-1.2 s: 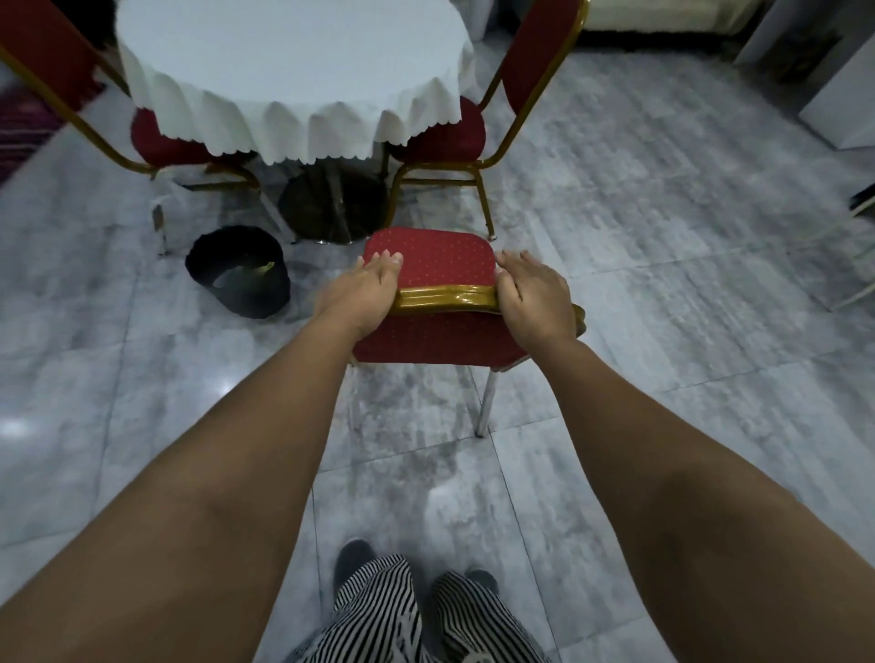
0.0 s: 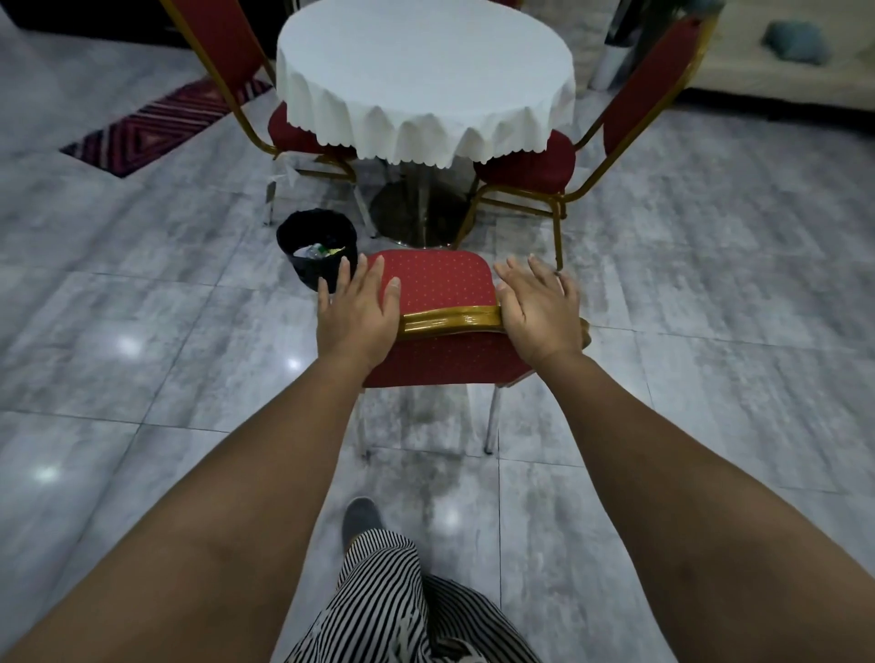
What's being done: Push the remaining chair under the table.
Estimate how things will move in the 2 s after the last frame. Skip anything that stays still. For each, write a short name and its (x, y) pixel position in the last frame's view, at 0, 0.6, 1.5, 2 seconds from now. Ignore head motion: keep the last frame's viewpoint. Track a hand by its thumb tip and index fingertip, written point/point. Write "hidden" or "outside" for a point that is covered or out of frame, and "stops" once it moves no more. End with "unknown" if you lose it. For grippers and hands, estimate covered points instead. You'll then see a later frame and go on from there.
red padded chair with gold frame: (440, 331) (422, 252) (409, 159) (412, 141)
left hand: (392, 280)/(376, 256) (378, 202)/(367, 188) (374, 113)/(368, 110) (374, 97)/(370, 96)
right hand: (506, 280)/(498, 262) (475, 204)/(472, 196) (451, 116)/(452, 119) (449, 100)/(449, 102)

